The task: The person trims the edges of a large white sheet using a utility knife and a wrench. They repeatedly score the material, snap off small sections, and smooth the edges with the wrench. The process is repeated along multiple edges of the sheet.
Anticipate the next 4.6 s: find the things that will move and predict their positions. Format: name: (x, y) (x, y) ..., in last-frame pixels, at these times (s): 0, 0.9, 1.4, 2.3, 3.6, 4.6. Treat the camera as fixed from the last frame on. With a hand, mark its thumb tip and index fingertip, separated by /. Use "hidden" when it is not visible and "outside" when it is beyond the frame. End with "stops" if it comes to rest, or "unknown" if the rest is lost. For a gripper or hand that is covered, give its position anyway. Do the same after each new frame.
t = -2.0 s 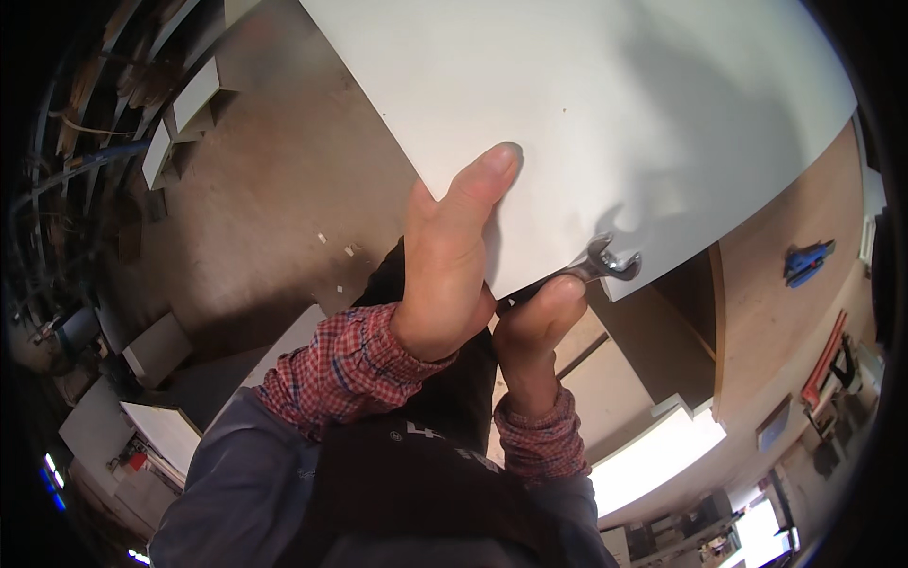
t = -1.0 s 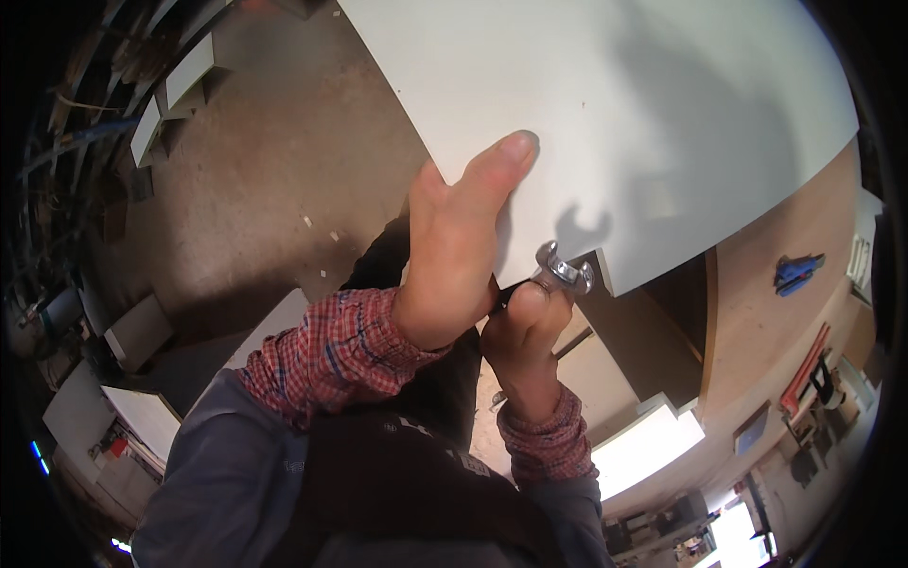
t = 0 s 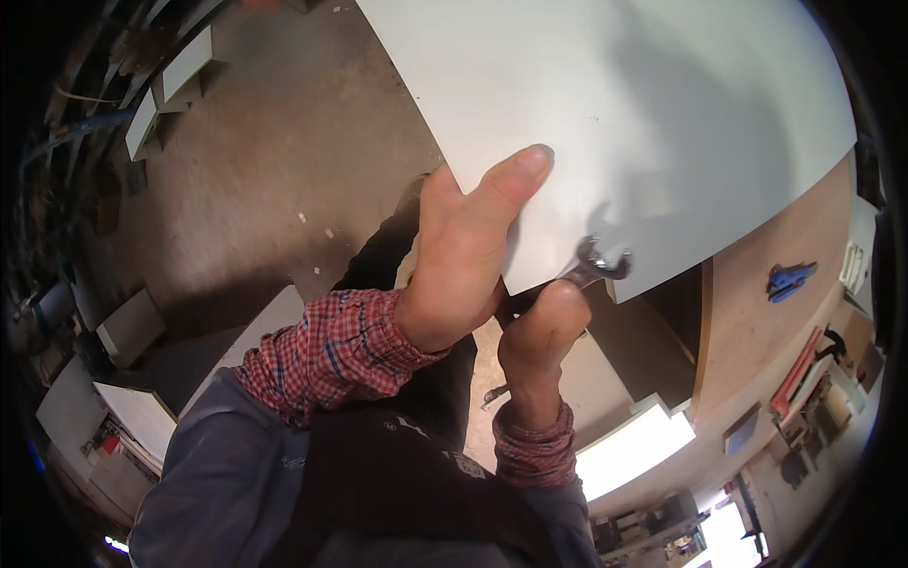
silver open-end wrench: (559, 293) (542, 299) (532, 302) (558, 306) (504, 303) (535, 325)
left hand: (533, 149)/(568, 144) (539, 150)/(565, 144) (529, 149)/(568, 161) (536, 156)/(570, 162) (519, 163)/(560, 171) (499, 158)/(564, 184)
right hand: (529, 275)/(512, 266) (529, 281)/(503, 280) (498, 287)/(499, 297) (549, 295)/(506, 294) (484, 301)/(486, 270) (532, 325)/(496, 329)

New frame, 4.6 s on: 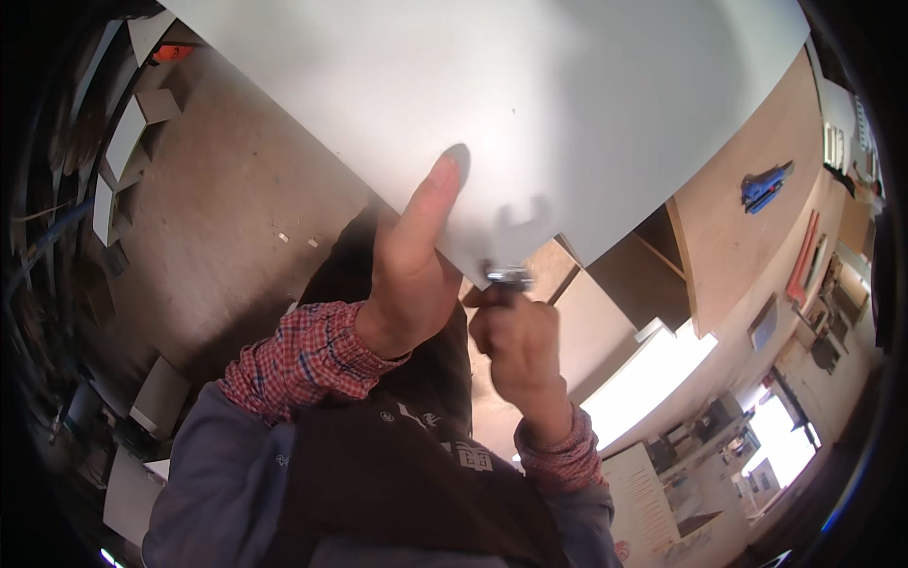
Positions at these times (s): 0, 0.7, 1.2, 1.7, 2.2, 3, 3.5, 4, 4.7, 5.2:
silver open-end wrench: (506, 294) (521, 267) (761, 259) (748, 219) hidden hidden hidden hidden hidden hidden
blue utility knife: (765, 186) (765, 186) (765, 186) (765, 186) (697, 296) (502, 277) (513, 283) (504, 316) (548, 327) (539, 343)
left hand: (421, 156)/(497, 155) (416, 158)/(497, 164) (468, 222)/(491, 227) (425, 317)/(432, 300) (422, 46)/(518, 31) (530, 202)/(579, 227) (503, 199)/(534, 212) (466, 254)/(494, 254) (477, 214)/(523, 213) (441, 238)/(495, 230)
right hand: (500, 299)/(474, 305) (494, 280)/(489, 290) (760, 258)/(737, 256) (775, 177)/(777, 188) (759, 315)/(742, 290) (510, 256)/(524, 246) (505, 267)/(520, 256) (480, 298)/(498, 290) (517, 311)/(543, 288) (501, 322)/(528, 299)

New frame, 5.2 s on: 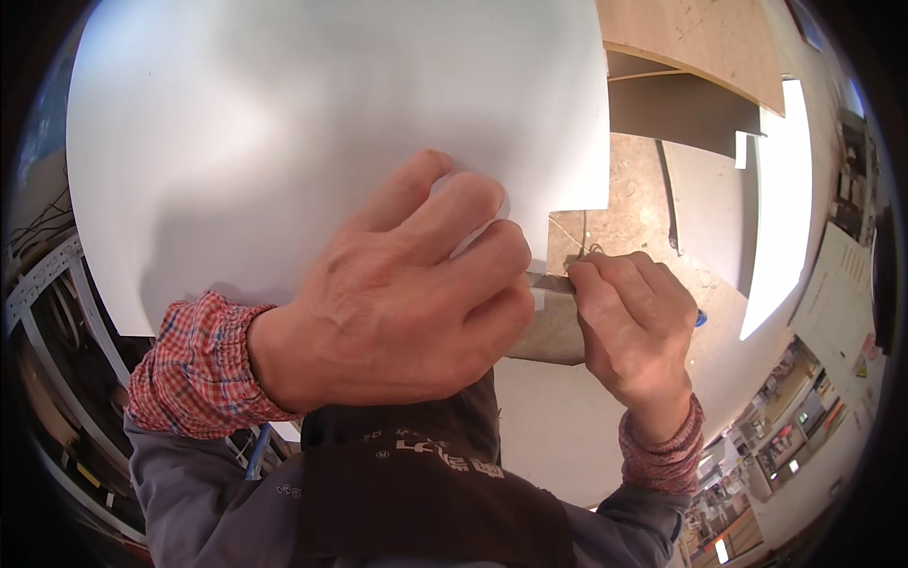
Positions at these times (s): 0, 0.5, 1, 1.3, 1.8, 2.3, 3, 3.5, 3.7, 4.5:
blue utility knife: (624, 295) (627, 282) (606, 262) (594, 286) (601, 290) (603, 341) (586, 281) (597, 302) (608, 297) (592, 313)
left hand: (459, 306)/(482, 269) (465, 301)/(485, 271) (499, 227)/(512, 212) (474, 276)/(481, 264) (463, 310)/(486, 289) (488, 322)/(505, 263) (435, 317)/(442, 260) (457, 307)/(465, 247) (500, 287)/(527, 241) (519, 277)/(531, 251)
right hand: (586, 297)/(584, 265) (592, 294)/(589, 262) (577, 255)/(577, 243) (563, 277)/(566, 263) (569, 285)/(568, 266) (583, 331)/(585, 322) (564, 283)/(564, 270) (576, 297)/(579, 291) (590, 296)/(587, 291) (602, 283)/(589, 291)

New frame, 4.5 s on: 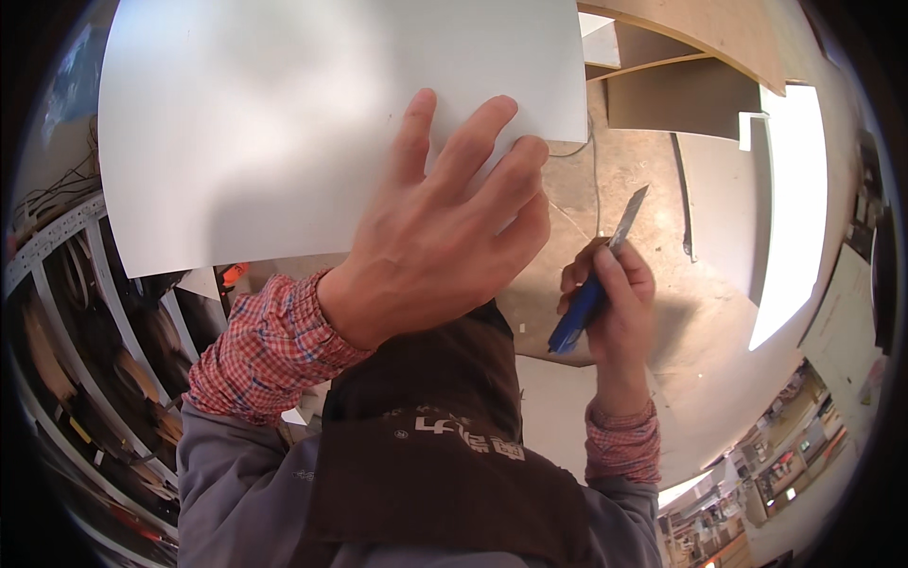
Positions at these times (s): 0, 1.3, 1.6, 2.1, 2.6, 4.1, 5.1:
blue utility knife: (592, 288) (672, 235) (671, 228) (668, 236) (663, 247) (666, 202) outside
left hand: (507, 227)/(517, 197) (352, 205)/(387, 191) (350, 204)/(388, 221) (350, 203)/(382, 244) (359, 202)/(386, 200) (474, 276)/(488, 246) (449, 215)/(485, 183)
right hand: (598, 250)/(585, 258) (606, 248)/(632, 248) (604, 240)/(631, 239) (611, 241)/(631, 242) (612, 245)/(641, 248) (661, 154)/(654, 139) unknown

